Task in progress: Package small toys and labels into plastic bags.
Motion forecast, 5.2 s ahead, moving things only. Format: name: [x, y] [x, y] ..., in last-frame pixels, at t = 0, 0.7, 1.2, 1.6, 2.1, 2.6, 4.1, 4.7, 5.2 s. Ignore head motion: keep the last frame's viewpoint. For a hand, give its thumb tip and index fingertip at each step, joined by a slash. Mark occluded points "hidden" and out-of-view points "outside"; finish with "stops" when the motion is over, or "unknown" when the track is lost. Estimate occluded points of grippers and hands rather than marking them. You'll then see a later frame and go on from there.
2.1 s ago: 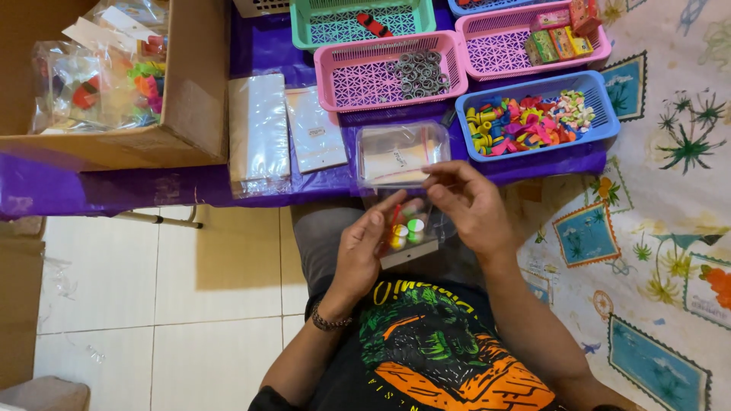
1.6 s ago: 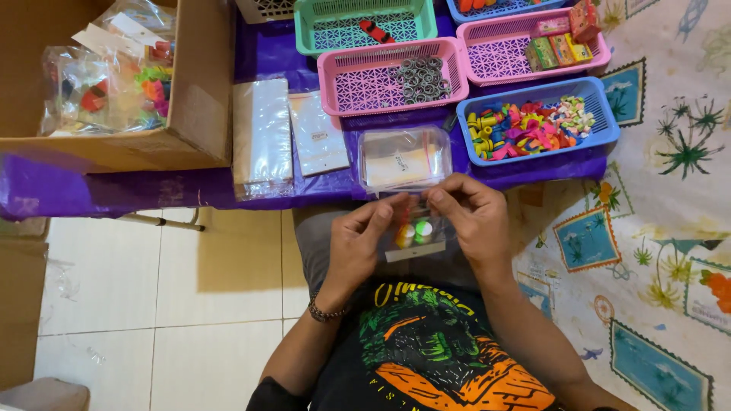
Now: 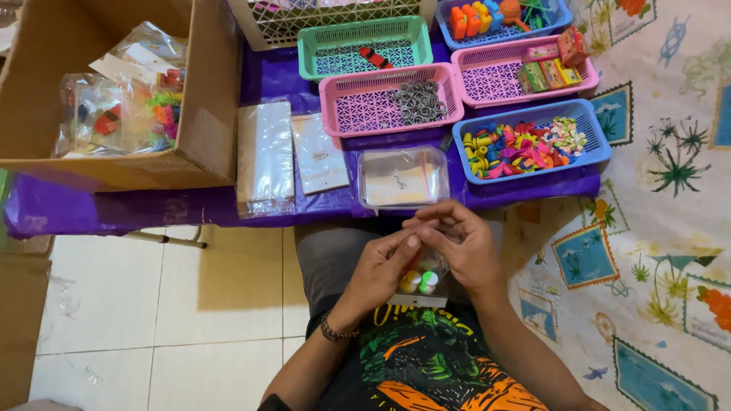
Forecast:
clear bag of small colorful toys: [420, 272] [419, 267] [423, 273] [414, 267] [412, 262] [413, 244] [406, 254] [405, 255] [416, 266]
left hand: [419, 232]/[436, 225] [413, 234]/[430, 235] [423, 240]/[428, 266] [415, 233]/[425, 215] [412, 237]/[422, 222] [411, 241]/[426, 226] [389, 224]/[408, 207] [388, 224]/[407, 210] [407, 235]/[424, 224]
right hand: [420, 230]/[419, 212] [427, 222]/[409, 216] [425, 208]/[418, 228] [429, 219]/[429, 212] [418, 223]/[413, 222] [424, 227]/[425, 226] [453, 242]/[446, 237] [467, 240]/[468, 229] [436, 231]/[438, 227]

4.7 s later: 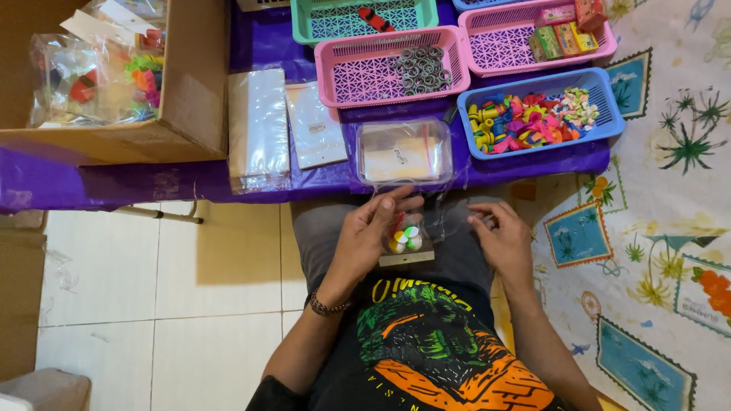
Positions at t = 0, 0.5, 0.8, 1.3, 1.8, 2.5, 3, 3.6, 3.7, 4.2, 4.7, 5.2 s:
clear bag of small colorful toys: [407, 233] [417, 244] [428, 231] [435, 255] [439, 248] [437, 231] [443, 241] [446, 227] [448, 230] [450, 217] [464, 227] [476, 230]
left hand: [390, 201]/[410, 186] [410, 213]/[427, 200] [429, 234]/[426, 184] [425, 211]/[435, 196] [408, 206]/[426, 192] [411, 200]/[413, 188] [414, 199]/[416, 187] [420, 212]/[424, 195] [420, 211]/[423, 192] [413, 197]/[419, 186] [411, 232]/[433, 233] [412, 273]/[444, 251]
right hand: [470, 218]/[471, 206] [439, 208]/[441, 204] [453, 206]/[454, 205] [469, 208]/[463, 195] [462, 203]/[461, 197] [461, 201]/[467, 186] [473, 190]/[474, 182] [489, 201]/[495, 195] [497, 204]/[503, 195] [506, 184]/[511, 175] [531, 208]/[535, 215] [545, 229]/[544, 226]

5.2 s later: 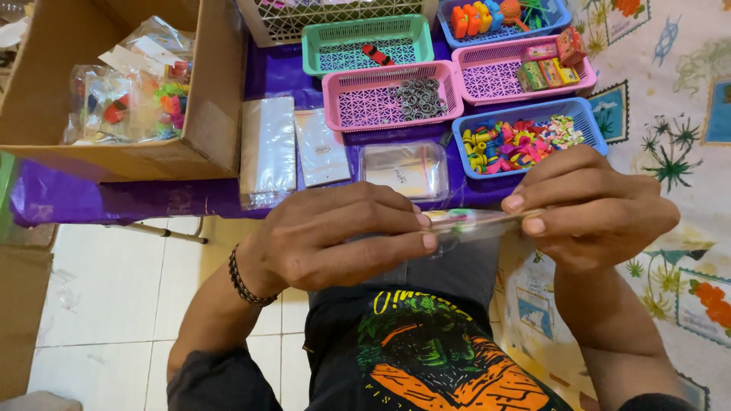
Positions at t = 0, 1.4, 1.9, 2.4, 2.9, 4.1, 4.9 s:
clear bag of small colorful toys: [463, 224] [440, 229] [434, 234] [431, 235] [421, 240] [418, 254] [420, 257]
left hand: [406, 254]/[433, 237] [405, 223]/[404, 188] [434, 222]/[419, 181] [429, 226]/[414, 183] [401, 232]/[390, 183] [420, 263]/[416, 237] [419, 281]/[421, 241]
right hand: [525, 226]/[525, 225] [471, 203]/[491, 185] [459, 211]/[476, 191] [439, 218]/[449, 182] [436, 234]/[440, 183] [420, 255]/[424, 214] [435, 245]/[439, 200]

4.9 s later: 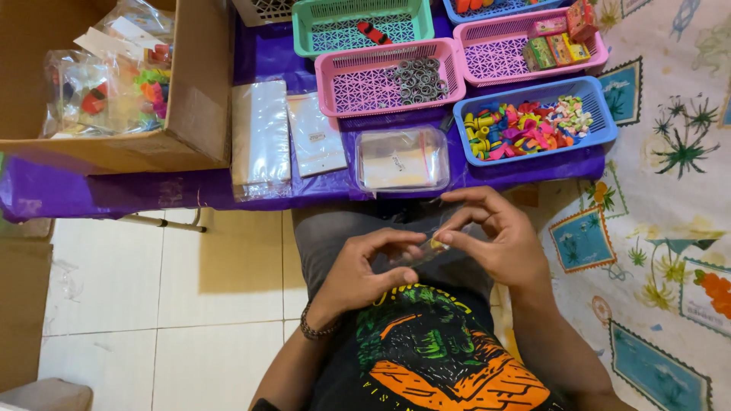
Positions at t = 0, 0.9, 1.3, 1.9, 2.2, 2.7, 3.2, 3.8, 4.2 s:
clear bag of small colorful toys: [423, 250] [365, 227] [303, 209] [172, 26] [152, 44] stops
left hand: [422, 280]/[424, 237] [296, 251]/[313, 199] [273, 217]/[259, 204] [196, 119]/[125, 93] [202, 129]/[159, 114] [203, 130]/[158, 99] [322, 172]/[325, 165] [329, 166]/[330, 167] [329, 169]/[327, 161]
right hand: [439, 241]/[443, 193] [372, 233]/[371, 216] [284, 216]/[281, 191] [157, 37]/[149, 27] [126, 87]/[131, 70] [206, 68]/[197, 55] [361, 229]/[355, 222] [361, 248]/[353, 237] [359, 259]/[352, 244]

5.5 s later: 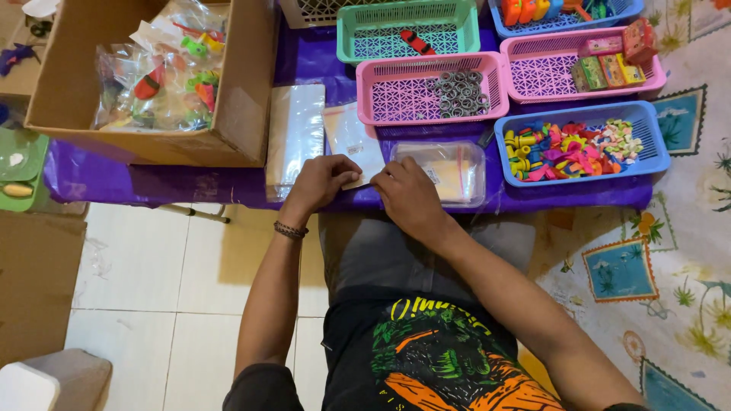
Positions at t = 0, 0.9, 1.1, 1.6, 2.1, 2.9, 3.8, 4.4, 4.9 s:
empty clear bag with white header: hidden [355, 156] [371, 164] [380, 199] [397, 237] [323, 170] [312, 189] [361, 229] [428, 218]
empty clear bag with white header: hidden hidden hidden [385, 192] [403, 226] [404, 174] [347, 136] stops
left hand: [358, 175]/[360, 172] [350, 170]/[356, 149] [365, 191]/[363, 167] [337, 205]/[356, 179] [379, 197]/[377, 204] [316, 126]/[317, 129] [298, 180]/[298, 178] [343, 217]/[344, 216] [388, 213]/[390, 208]
right hand: [376, 184]/[373, 183] [374, 169]/[371, 169] [399, 141]/[404, 138] [390, 154]/[409, 148] [383, 199]/[400, 179] [413, 134]/[423, 131] [344, 139]/[328, 124] [379, 252]/[380, 229] [468, 220]/[475, 209]

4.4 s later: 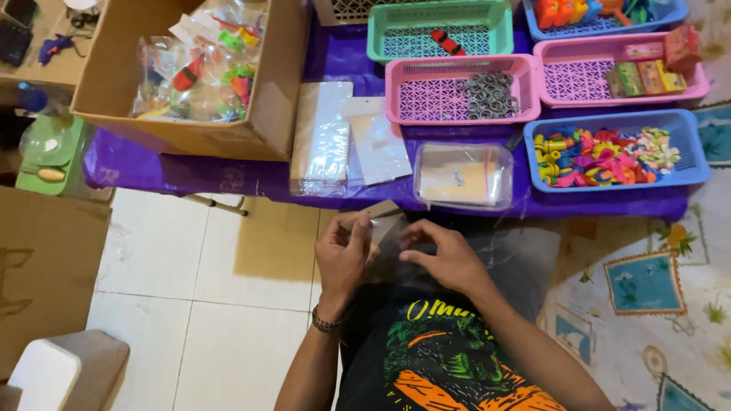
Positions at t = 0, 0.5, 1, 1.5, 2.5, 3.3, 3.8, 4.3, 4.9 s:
empty clear bag with white header: [383, 232] [452, 224] [451, 270] [458, 255] [466, 254] [472, 253] [457, 241] [455, 242] [455, 251]
left hand: [366, 219]/[366, 218] [412, 217]/[413, 212] [465, 272]/[463, 227] [455, 246]/[453, 239] [461, 249]/[456, 246] [457, 250]/[466, 236] [438, 237]/[451, 223] [439, 244]/[453, 227] [447, 249]/[456, 220]
right hand: [399, 256]/[401, 233] [492, 228]/[500, 217] [463, 262]/[468, 249] [478, 251]/[482, 235] [477, 253]/[476, 246] [459, 274]/[456, 249] [479, 262]/[460, 228] [463, 263]/[449, 241] [455, 283]/[447, 249]

